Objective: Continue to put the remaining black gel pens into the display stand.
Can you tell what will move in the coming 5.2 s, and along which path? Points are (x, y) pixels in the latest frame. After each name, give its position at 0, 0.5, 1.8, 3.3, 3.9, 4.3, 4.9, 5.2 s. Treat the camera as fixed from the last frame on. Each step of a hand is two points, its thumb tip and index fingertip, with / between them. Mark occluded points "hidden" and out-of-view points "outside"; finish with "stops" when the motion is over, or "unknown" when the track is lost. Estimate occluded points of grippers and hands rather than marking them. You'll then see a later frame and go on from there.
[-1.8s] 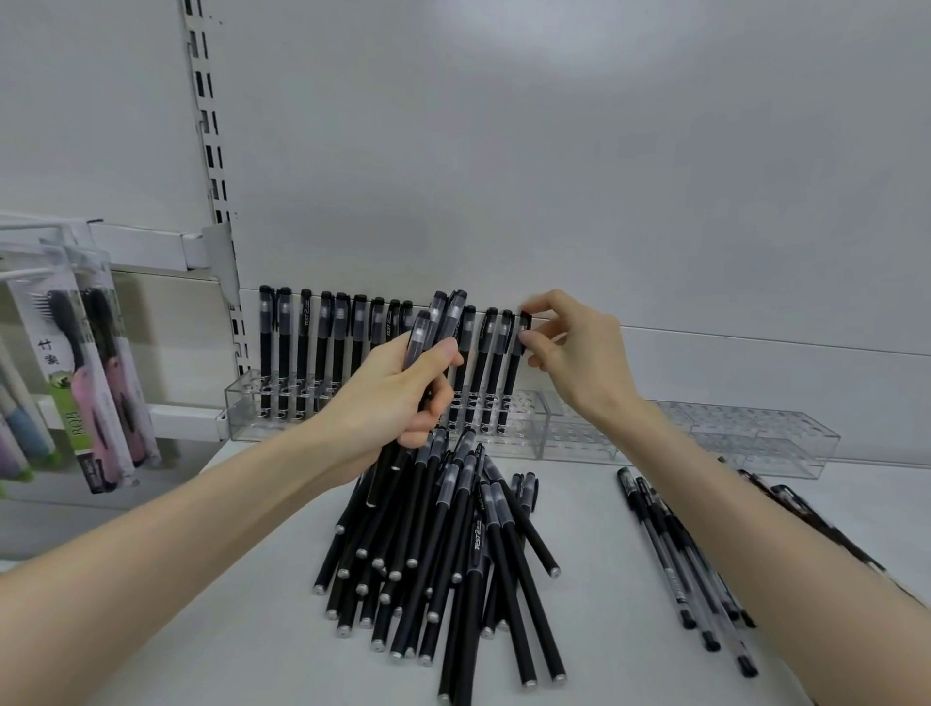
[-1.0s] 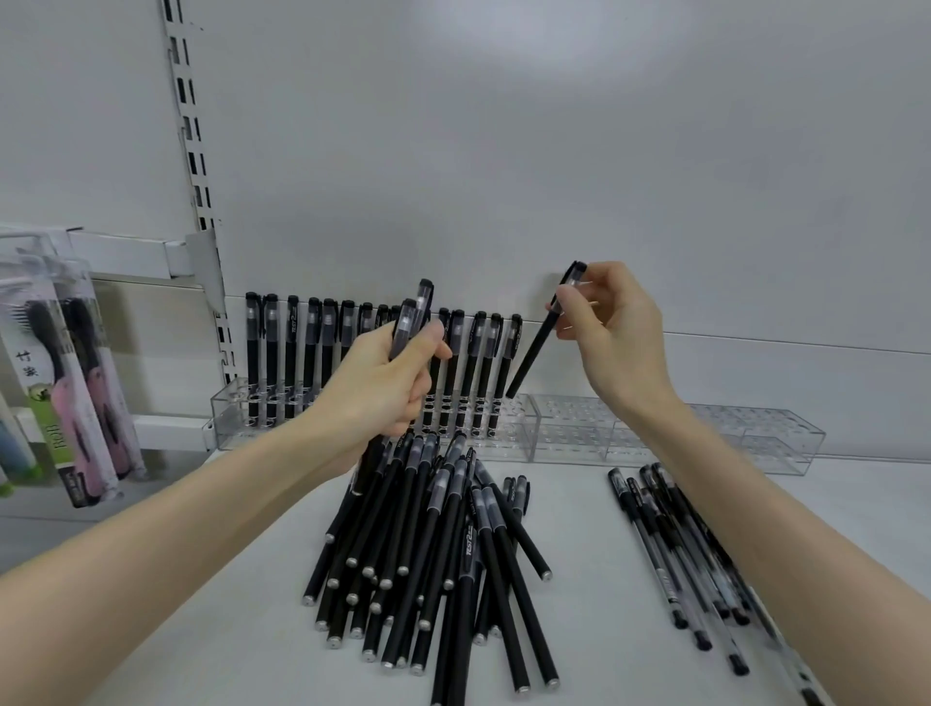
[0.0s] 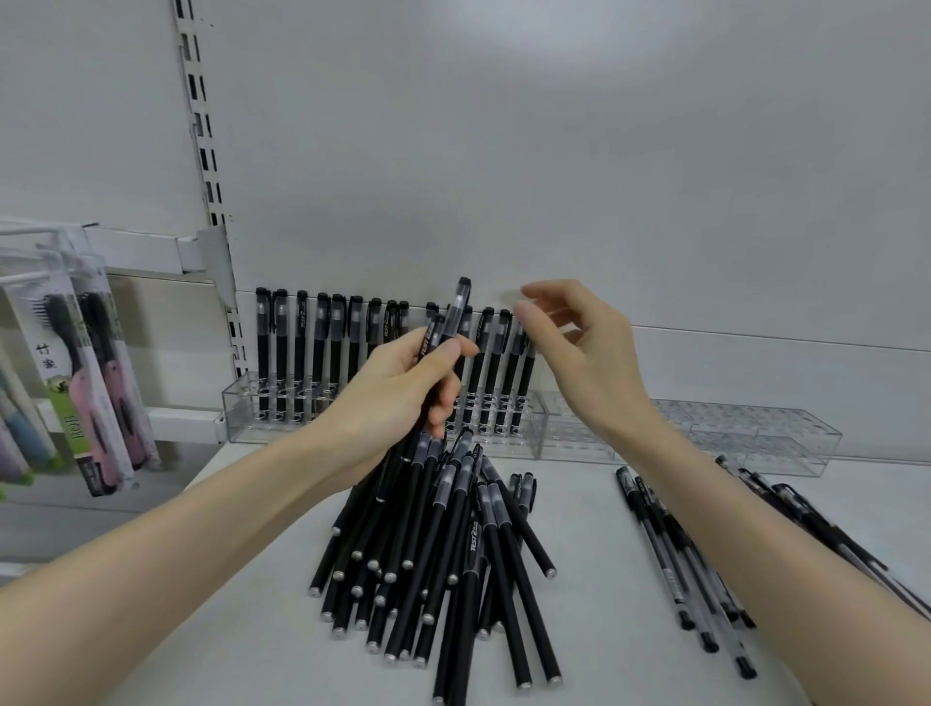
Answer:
black gel pen: (447, 338) (377, 335) (257, 354) stops
bunch of black gel pens: (410, 396) (267, 391) (202, 353) (276, 355) stops
left hand: (459, 340)/(482, 348) (299, 317)/(325, 337) (169, 349)/(194, 348) (228, 419)/(250, 382) (384, 475)/(368, 438) (424, 484)/(356, 460) (384, 497)/(371, 519) (371, 501)/(360, 526)
right hand: (518, 303)/(518, 291) (395, 261)/(406, 247) (242, 265)/(242, 273) (259, 309)/(266, 288) (429, 441)/(433, 437) (446, 495)/(444, 451) (449, 493)/(452, 446) (453, 495)/(455, 447)

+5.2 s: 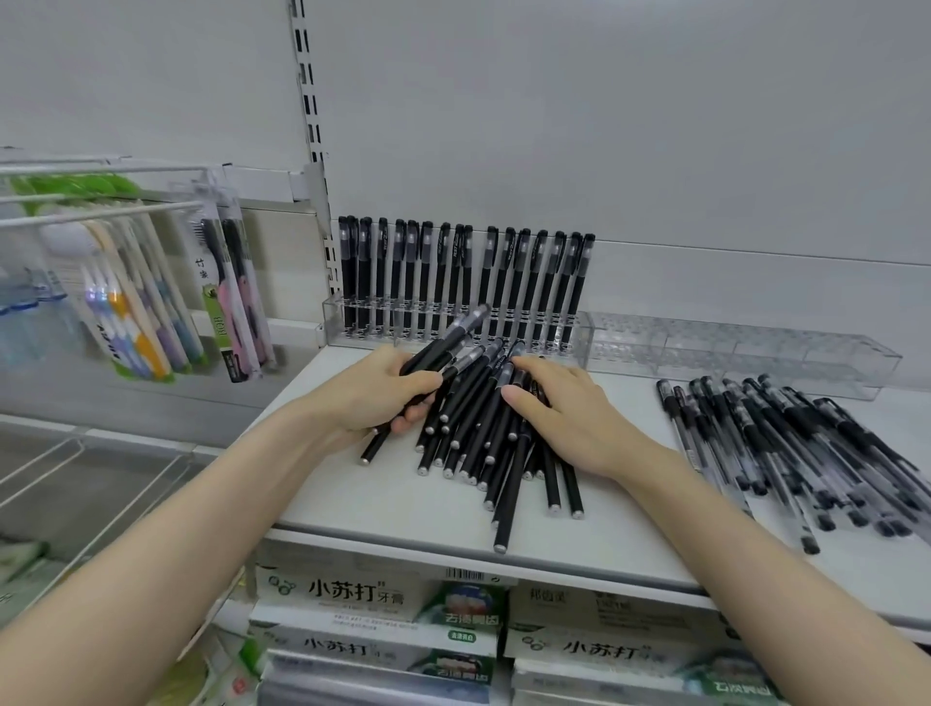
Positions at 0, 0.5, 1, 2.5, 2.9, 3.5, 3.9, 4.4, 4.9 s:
bunch of black gel pens: (423, 376) (421, 367) (403, 362) (303, 269) (316, 259) (301, 262) (306, 263) (322, 265) (319, 268)
black gel pen: hidden hidden hidden (368, 260) (361, 261) (349, 262) (349, 262) hidden hidden
black gel pen: hidden hidden hidden hidden (327, 279) (386, 235) (381, 254) (378, 263) (377, 272)
left hand: (440, 381)/(432, 395) (437, 368)/(436, 388) (422, 361)/(426, 369) (311, 277)/(325, 295) (322, 266)/(342, 277) (301, 270)/(325, 288) (307, 272)/(329, 279) (324, 277)/(340, 285) (318, 279)/(339, 287)
right hand: (505, 381)/(509, 350) (508, 382)/(511, 353) (514, 358)/(511, 344) (363, 234)/(370, 203) (341, 235)/(353, 229) (396, 192)/(398, 179) (381, 208)/(389, 191) (380, 219)/(381, 207) (382, 222)/(382, 217)

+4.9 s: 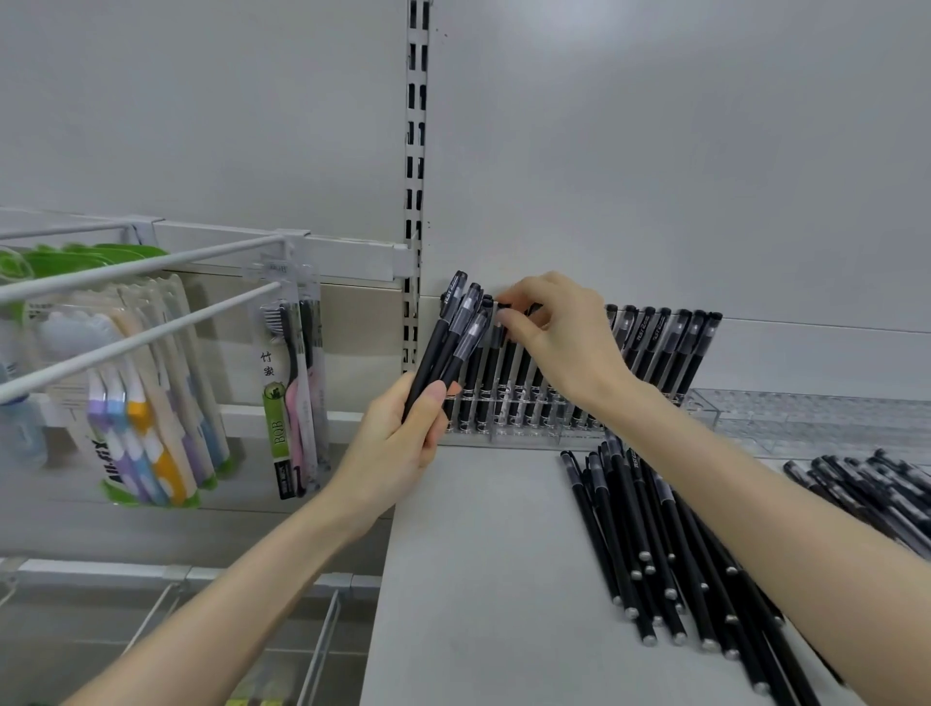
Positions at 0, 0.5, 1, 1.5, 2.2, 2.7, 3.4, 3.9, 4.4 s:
bunch of black gel pens: (436, 364) (458, 358) (455, 371) (450, 369) (460, 355) (452, 350) (456, 356) (491, 360) (580, 325)
black gel pen: hidden (536, 332) (527, 317) (515, 350) (512, 357) stops
black gel pen: hidden hidden hidden hidden (479, 345) (561, 320) (534, 350) (530, 356) (527, 363)
left hand: (439, 378)/(462, 386) (466, 368)/(482, 389) (457, 387)/(451, 401) (452, 385)/(459, 403) (468, 366)/(490, 389) (446, 357)/(468, 385) (446, 373)/(475, 381) (482, 376)/(508, 391) (512, 423)/(510, 398)
right hand: (502, 305)/(495, 297) (554, 293)/(568, 268) (532, 281)/(543, 247) (527, 313)/(524, 284) (514, 309)/(513, 293) (564, 286)/(597, 249) (540, 303)/(550, 294) (536, 312)/(541, 283) (585, 304)/(616, 265)

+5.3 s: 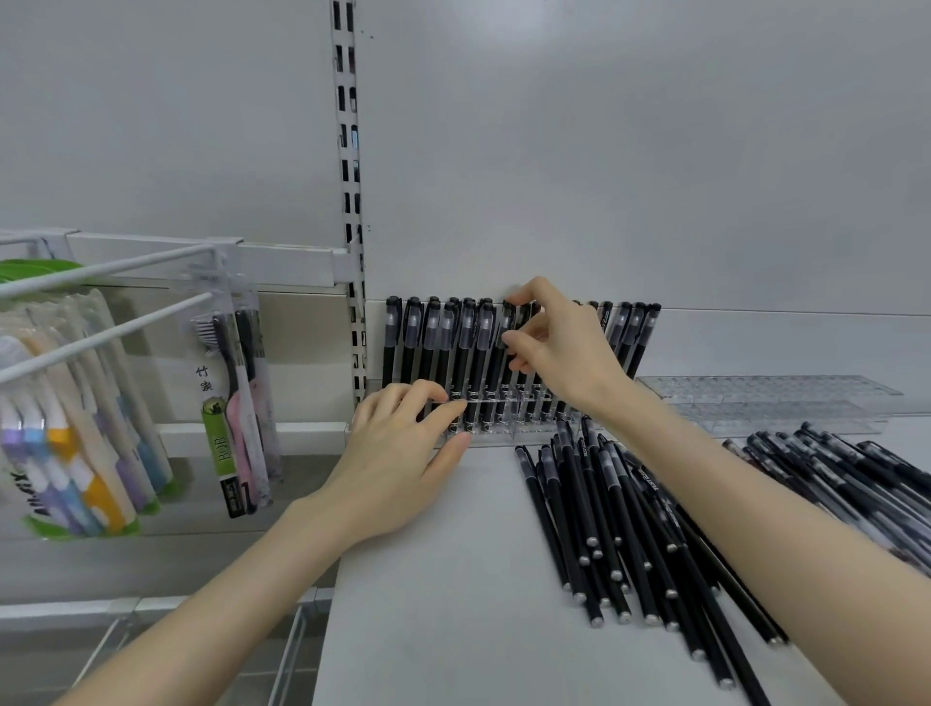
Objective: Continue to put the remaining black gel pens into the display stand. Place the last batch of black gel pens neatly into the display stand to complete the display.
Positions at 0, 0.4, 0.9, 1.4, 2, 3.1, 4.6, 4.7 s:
bunch of black gel pens: hidden hidden hidden (550, 488) (550, 471) (479, 357) (484, 365) (457, 355)
black gel pen: hidden hidden hidden hidden hidden (574, 335) (525, 354) (525, 354)
black gel pen: hidden hidden hidden hidden hidden hidden (537, 370) (566, 338)
left hand: (465, 428)/(464, 399) (484, 411)/(470, 390) (617, 475)/(541, 454) (579, 477)/(535, 498) (566, 470)/(566, 485) (502, 366)/(507, 384) (508, 375)/(525, 389) (482, 367)/(498, 382)
right hand: (508, 328)/(505, 302) (542, 354)/(535, 325) (629, 470)/(606, 450) (624, 476)/(597, 443) (634, 470)/(605, 442) (567, 300)/(564, 315) (556, 311)/(563, 296) (585, 284)/(597, 269)

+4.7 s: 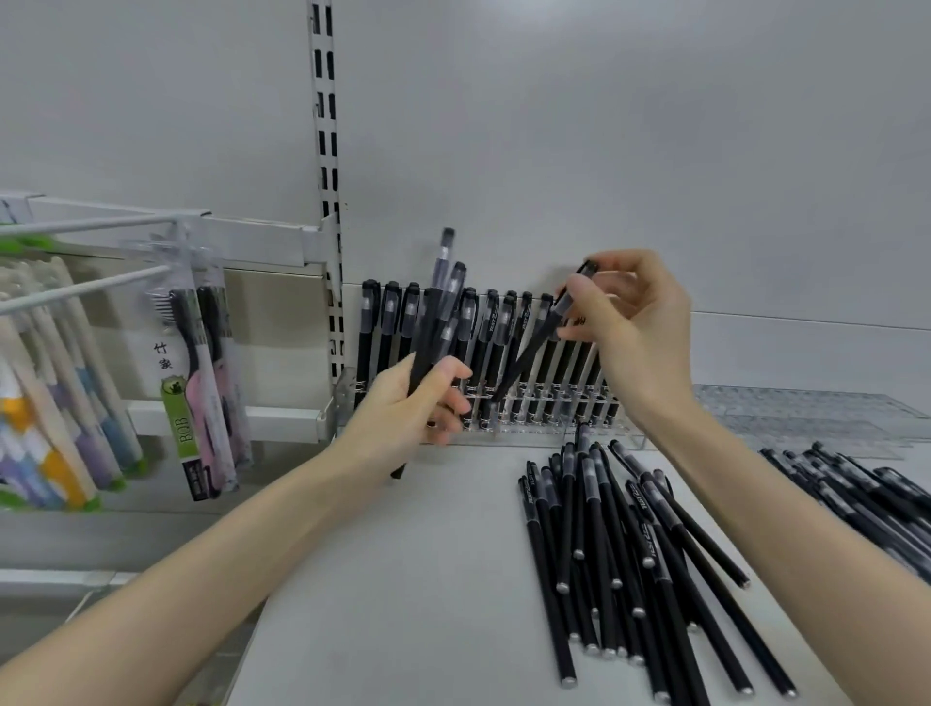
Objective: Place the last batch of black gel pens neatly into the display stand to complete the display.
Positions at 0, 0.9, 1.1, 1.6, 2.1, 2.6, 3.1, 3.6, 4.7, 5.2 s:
bunch of black gel pens: (431, 346) (434, 352) (437, 350) (468, 346) (441, 341) (465, 347) (474, 358) (475, 358) (485, 363) (485, 372)
black gel pen: (543, 333) (510, 352) stops
black gel pen: hidden hidden hidden (527, 352) (552, 321) (543, 345) (540, 347) (535, 355) hidden hidden
black gel pen: hidden hidden hidden hidden hidden hidden hidden hidden (587, 322) (568, 342)
left hand: (456, 361)/(474, 378) (453, 359)/(478, 382) (460, 357)/(485, 385) (487, 366)/(512, 394) (449, 343)/(469, 367) (464, 354)/(489, 376) (475, 375)/(490, 378) (473, 371)/(488, 384) (477, 378)/(477, 412) (478, 386)/(476, 407)
right hand: (571, 277)/(585, 260) (518, 309)/(524, 301) (530, 306)/(528, 294) (559, 293)/(561, 295) (571, 271)/(593, 264) (545, 301)/(564, 284) (552, 299)/(557, 288) (548, 311)/(542, 299) (592, 290)/(604, 267) (572, 306)/(576, 286)

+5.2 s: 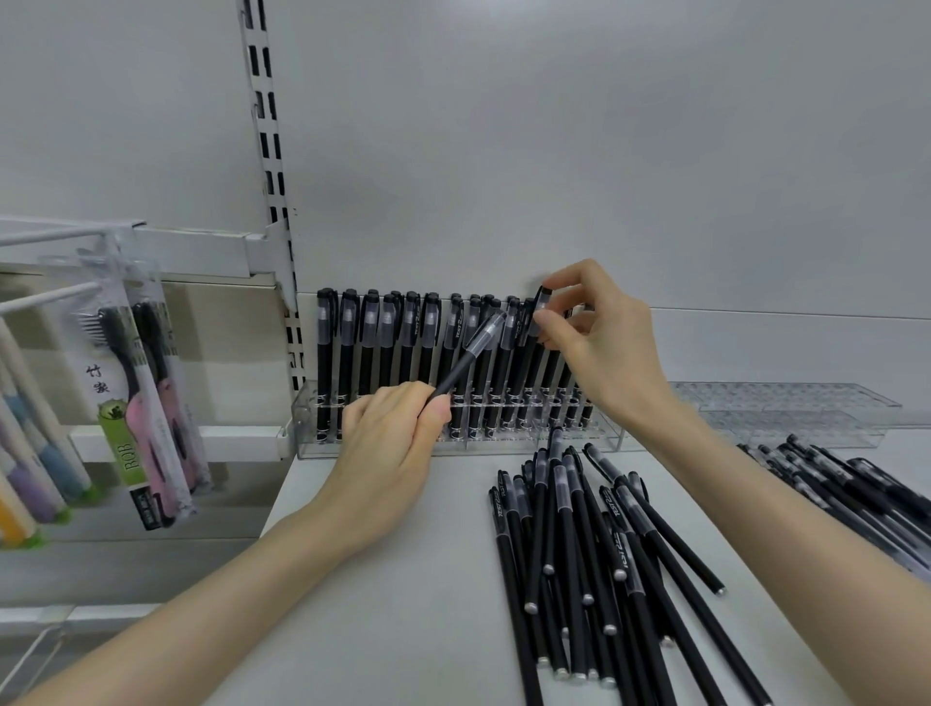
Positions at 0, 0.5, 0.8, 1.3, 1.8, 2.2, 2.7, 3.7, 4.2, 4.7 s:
bunch of black gel pens: (451, 380) (451, 380) (452, 379) (454, 381) (538, 361) (566, 327) (544, 351) (538, 365) stops
black gel pen: (527, 349) (524, 353) (524, 355) (507, 365) stops
left hand: (440, 396)/(444, 417) (439, 397)/(443, 414) (440, 397)/(444, 417) (441, 399)/(440, 427) (478, 429)/(479, 397) (469, 452)/(466, 405) (475, 447)/(469, 402) (476, 447)/(469, 394) (530, 439)/(504, 414) (580, 513)/(494, 490)
right hand: (539, 308)/(541, 287) (540, 311)/(539, 296) (538, 311)/(539, 296) (533, 328)/(528, 305) (556, 315)/(568, 287) (574, 283)/(598, 259) (550, 306)/(561, 285) (558, 324)/(549, 297) (613, 449)/(607, 451) (618, 518)/(574, 463)

